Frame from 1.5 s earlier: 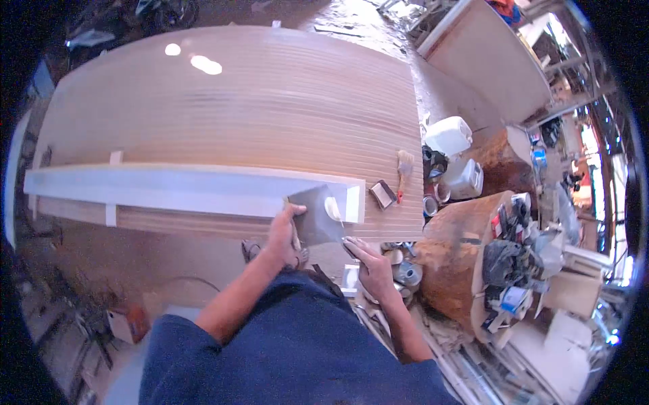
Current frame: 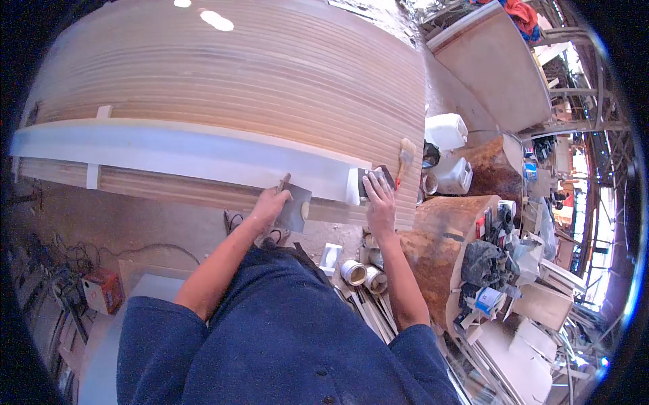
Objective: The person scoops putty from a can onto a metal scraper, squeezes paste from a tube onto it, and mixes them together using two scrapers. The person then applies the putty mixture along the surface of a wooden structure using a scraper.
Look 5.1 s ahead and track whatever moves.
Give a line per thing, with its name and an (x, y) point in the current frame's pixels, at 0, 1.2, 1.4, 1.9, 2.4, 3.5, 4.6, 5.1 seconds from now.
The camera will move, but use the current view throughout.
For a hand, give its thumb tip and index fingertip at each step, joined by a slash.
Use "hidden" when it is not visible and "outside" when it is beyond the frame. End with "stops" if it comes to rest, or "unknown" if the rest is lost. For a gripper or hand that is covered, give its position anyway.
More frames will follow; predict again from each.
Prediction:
large metal scraper with putty: (293, 208) (292, 217) (312, 235) (312, 229) (297, 255) (308, 260) (161, 215) (43, 258)
small dark metal scraper: (365, 184) (354, 259) (350, 263) (372, 233) (366, 221) (383, 213) (219, 239) (56, 243)
left hand: (289, 195)/(288, 199) (285, 201)/(287, 206) (307, 222)/(315, 226) (306, 222)/(307, 212) (293, 248)/(297, 241) (301, 255)/(306, 247) (144, 202)/(156, 189) (44, 269)/(44, 261)
right hand: (375, 196)/(366, 177) (359, 270)/(357, 252) (357, 266)/(358, 251) (371, 240)/(374, 227) (365, 226)/(366, 213) (391, 218)/(381, 210) (216, 222)/(216, 212) (56, 244)/(63, 243)

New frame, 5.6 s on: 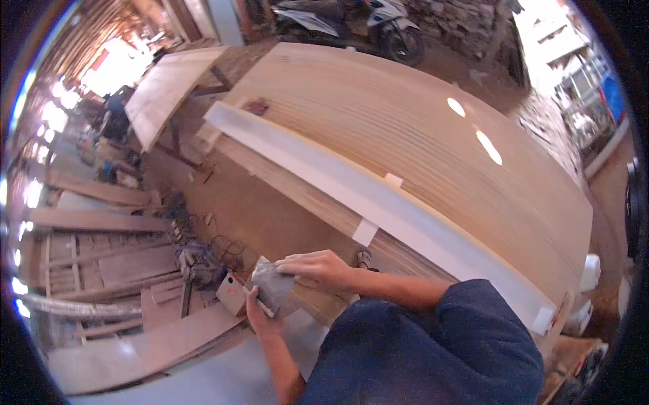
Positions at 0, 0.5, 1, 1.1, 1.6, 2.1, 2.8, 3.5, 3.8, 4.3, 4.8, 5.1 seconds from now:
large metal scraper with putty: (269, 289) (262, 188) (252, 194) (228, 193) (161, 199) (155, 166) (168, 134) (179, 114) (185, 127) (191, 176) (190, 202) (213, 231)
small dark metal scraper: (277, 271) (321, 190) (271, 167) (234, 171) (182, 177) (170, 164) (177, 124) (184, 134) (184, 142) (166, 193) (173, 205) (193, 231)
left hand: (256, 288)/(259, 280) (248, 194)/(254, 191) (247, 190)/(253, 188) (219, 188)/(225, 185) (153, 207)/(157, 203) (147, 168)/(150, 168) (169, 131)/(171, 131) (174, 112)/(181, 111) (181, 122)/(188, 123) (187, 170)/(193, 173) (188, 196)/(192, 200) (243, 178)/(252, 183)
right hand: (296, 276)/(281, 265) (329, 199)/(327, 192) (279, 177)/(278, 166) (248, 181)/(238, 167) (185, 179)/(182, 173) (165, 160)/(165, 164) (176, 124)/(180, 126) (182, 139)/(186, 132) (183, 144)/(187, 140) (169, 195)/(174, 190) (177, 207)/(181, 208) (197, 235)/(200, 234)

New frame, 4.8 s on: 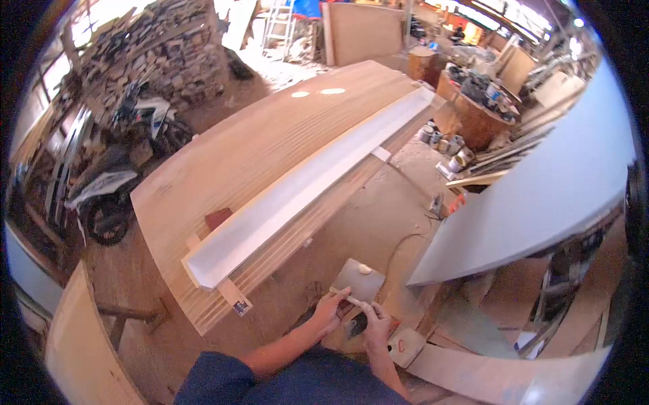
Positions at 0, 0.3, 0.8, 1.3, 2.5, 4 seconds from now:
large metal scraper with putty: (358, 281) (399, 232) (402, 184) (412, 142) (401, 117) (388, 117)
small dark metal scraper: (356, 325) (397, 271) (411, 210) (429, 161) (418, 132) (407, 131)
long white wooden structure: (319, 174) (319, 174) (341, 165) (351, 140) (365, 129) (364, 136)
left hand: (347, 290)/(349, 288) (329, 220)/(333, 217) (325, 185)/(325, 190) (322, 176)/(319, 180) (331, 166)/(328, 171) (322, 181)/(323, 186)
right hand: (364, 306)/(363, 304) (405, 256)/(401, 257) (413, 198)/(411, 200) (426, 151)/(424, 152) (414, 125)/(413, 126) (402, 121)/(401, 123)

